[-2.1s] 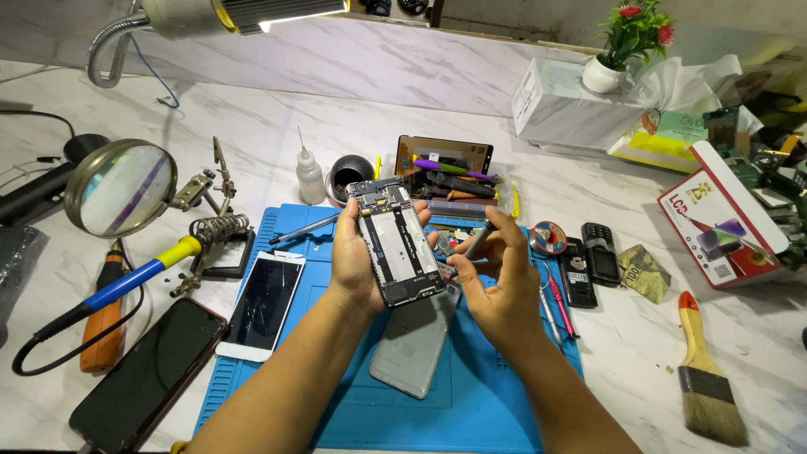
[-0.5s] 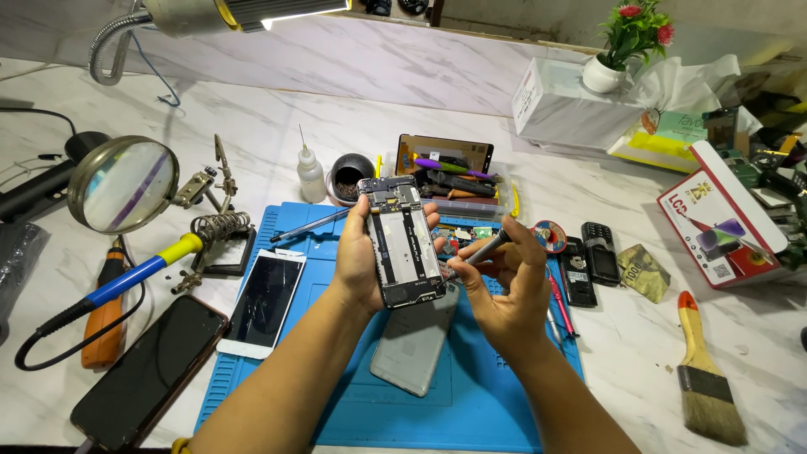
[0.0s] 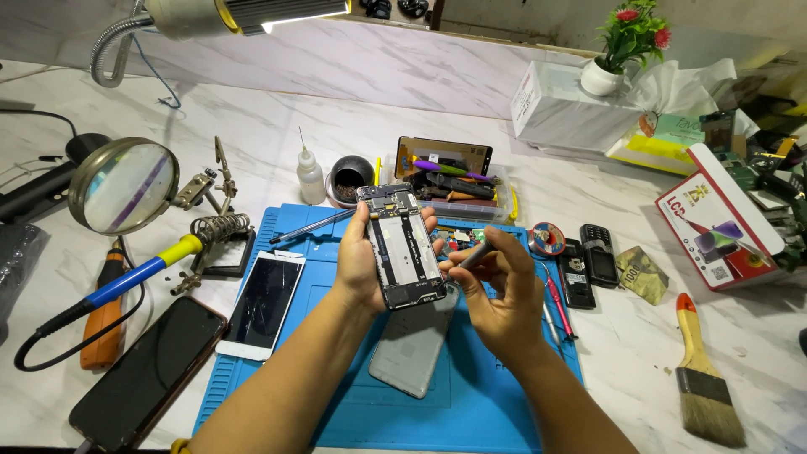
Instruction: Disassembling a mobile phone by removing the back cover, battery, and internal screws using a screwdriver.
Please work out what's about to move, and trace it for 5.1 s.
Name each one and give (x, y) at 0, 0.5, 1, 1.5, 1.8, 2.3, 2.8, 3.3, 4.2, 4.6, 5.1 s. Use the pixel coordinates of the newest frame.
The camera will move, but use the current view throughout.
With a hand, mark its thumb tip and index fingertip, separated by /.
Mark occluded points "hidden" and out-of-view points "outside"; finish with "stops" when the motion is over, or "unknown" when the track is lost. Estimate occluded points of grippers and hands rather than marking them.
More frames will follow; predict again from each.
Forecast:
grey precision screwdriver: (472, 259) (470, 261) (471, 266) (471, 264) (473, 264) (476, 264) (473, 256) (476, 257) (480, 251) (495, 246) (472, 244)
left hand: (364, 204)/(423, 209) (361, 202)/(415, 205) (360, 202)/(415, 204) (362, 202)/(414, 204) (361, 202)/(414, 202) (362, 201)/(414, 203) (360, 201)/(412, 204) (360, 200)/(414, 202) (356, 201)/(409, 201) (356, 199)/(408, 200) (381, 210)/(435, 221)
right hand: (453, 272)/(490, 229) (464, 272)/(494, 231) (460, 276)/(494, 249) (475, 265)/(502, 241) (467, 269)/(501, 242) (476, 271)/(504, 243) (460, 270)/(502, 231) (476, 263)/(511, 225) (469, 261)/(521, 217) (480, 257)/(537, 216) (456, 255)/(496, 213)

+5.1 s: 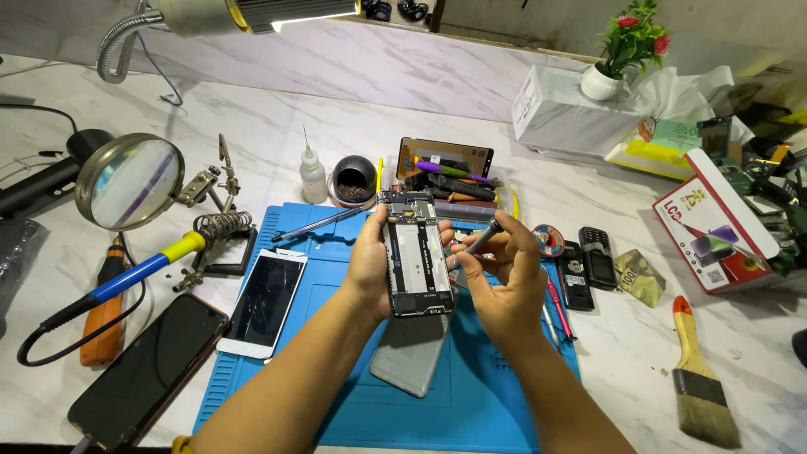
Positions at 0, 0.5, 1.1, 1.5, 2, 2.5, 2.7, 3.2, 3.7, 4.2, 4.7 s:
grey precision screwdriver: (477, 243) (488, 245) (495, 246) (472, 248) (481, 248) (485, 248) (466, 269) (451, 272) (456, 270) (461, 279) (467, 291)
left hand: (385, 210)/(438, 221) (384, 203)/(437, 218) (375, 199)/(432, 212) (418, 207)/(460, 240) (420, 203)/(463, 242) (411, 207)/(455, 235) (403, 206)/(451, 235) (404, 205)/(455, 230) (397, 200)/(451, 228) (377, 202)/(437, 212) (374, 196)/(446, 211)
right hand: (460, 255)/(500, 213) (475, 255)/(529, 213) (479, 255)/(533, 217) (457, 261)/(493, 210) (463, 258)/(505, 205) (465, 262)/(513, 210) (442, 290)/(485, 236) (434, 292)/(467, 241) (437, 290)/(471, 241) (443, 291)/(484, 254) (462, 299)/(489, 283)

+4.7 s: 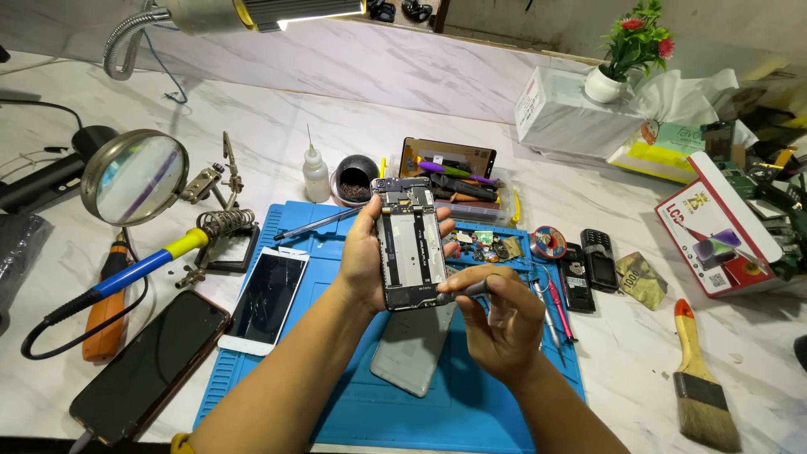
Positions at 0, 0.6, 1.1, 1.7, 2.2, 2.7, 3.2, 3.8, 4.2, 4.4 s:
grey precision screwdriver: (469, 290) (461, 294) (466, 291) (463, 289) (466, 283) (461, 287) (463, 283) (460, 276) (464, 273) (469, 272)
right hand: (464, 298)/(491, 282) (460, 308)/(483, 280) (454, 298)/(492, 284) (467, 300)/(489, 277) (458, 291)/(484, 272) (459, 303)/(484, 273) (456, 290)/(478, 271) (450, 291)/(481, 249) (459, 283)/(484, 245) (469, 281)/(495, 244)

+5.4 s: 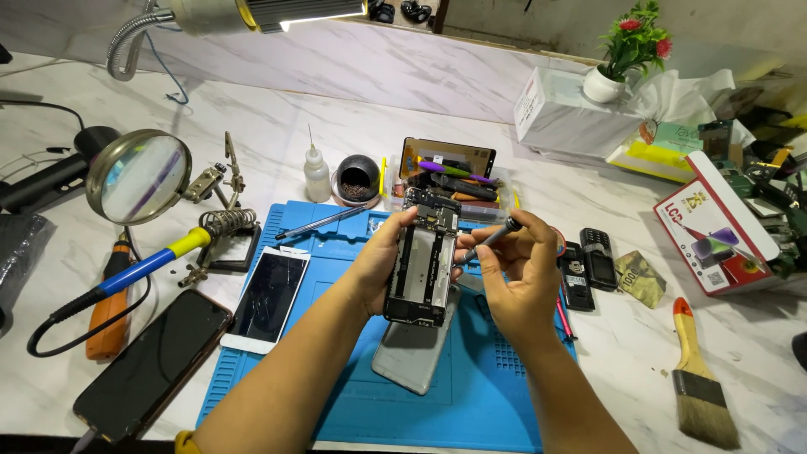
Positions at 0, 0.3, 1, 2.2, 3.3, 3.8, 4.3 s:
opened phone with exposed internals: (421, 259) (424, 266) (410, 243) (411, 245) (433, 335) (430, 330) (425, 331)
grey precision screwdriver: (487, 242) (515, 236) hidden hidden (496, 256) (534, 277) (510, 302)
silver phone back cover: (414, 347) (414, 347) (414, 347) (365, 343) (350, 296) stops
left hand: (420, 207)/(465, 241) (427, 212)/(472, 255) (386, 193)/(443, 213) (384, 194)/(448, 208) (425, 287)/(438, 264) (414, 284)/(427, 257) (440, 244)/(460, 241)
right hand: (481, 247)/(513, 209) (513, 240)/(554, 204) (472, 306)/(458, 279) (385, 340)/(386, 310) (491, 266)/(493, 264) (600, 327)/(531, 283) (604, 273)/(512, 317)

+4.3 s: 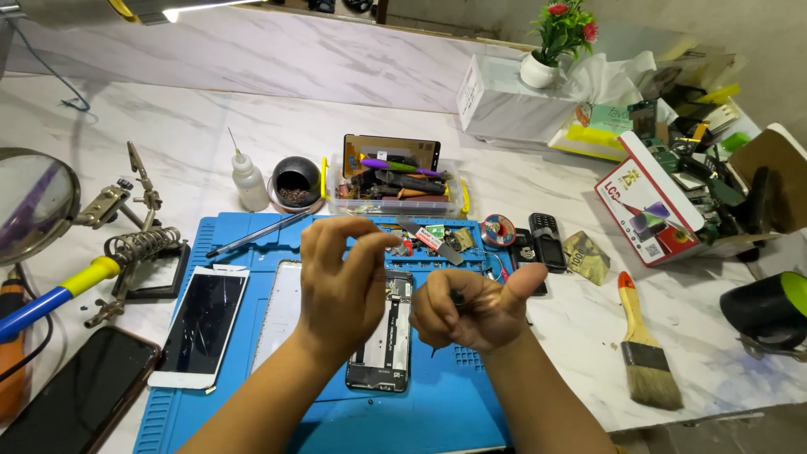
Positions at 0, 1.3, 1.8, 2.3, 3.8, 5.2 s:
grey precision screwdriver: (453, 306) (404, 309) (417, 267) (442, 237) (391, 254) (380, 260)
left hand: (376, 251)/(396, 245) (418, 277)/(422, 272) (412, 261)/(419, 221) (378, 283)/(387, 270) (409, 374)/(405, 374) (351, 293)/(359, 274)
right hand: (542, 266)/(455, 321) (438, 255)/(393, 318) (426, 260)/(412, 260) (430, 237)/(446, 223) (373, 266)/(403, 241) (368, 267)/(389, 245)

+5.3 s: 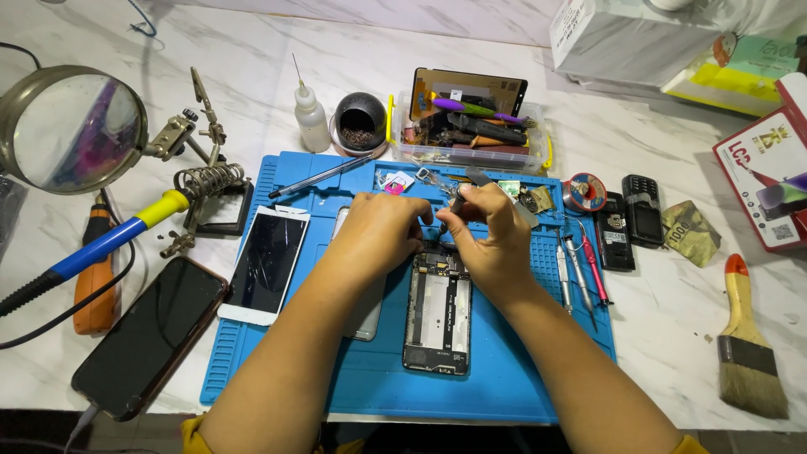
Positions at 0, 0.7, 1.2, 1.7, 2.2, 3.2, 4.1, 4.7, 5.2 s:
left hand: (414, 245)/(424, 225) (450, 219)/(462, 204) (443, 223)/(452, 204) (432, 229)/(432, 222) (419, 249)/(421, 243) (391, 233)/(405, 226) (413, 249)/(417, 241) (374, 232)/(386, 218) (385, 260)/(397, 222)
right hand: (440, 215)/(464, 192) (455, 216)/(454, 192) (450, 217)/(448, 190) (459, 211)/(456, 186) (453, 213)/(462, 180) (444, 217)/(450, 180) (444, 220)/(452, 190) (441, 222)/(455, 184) (446, 216)/(458, 183)

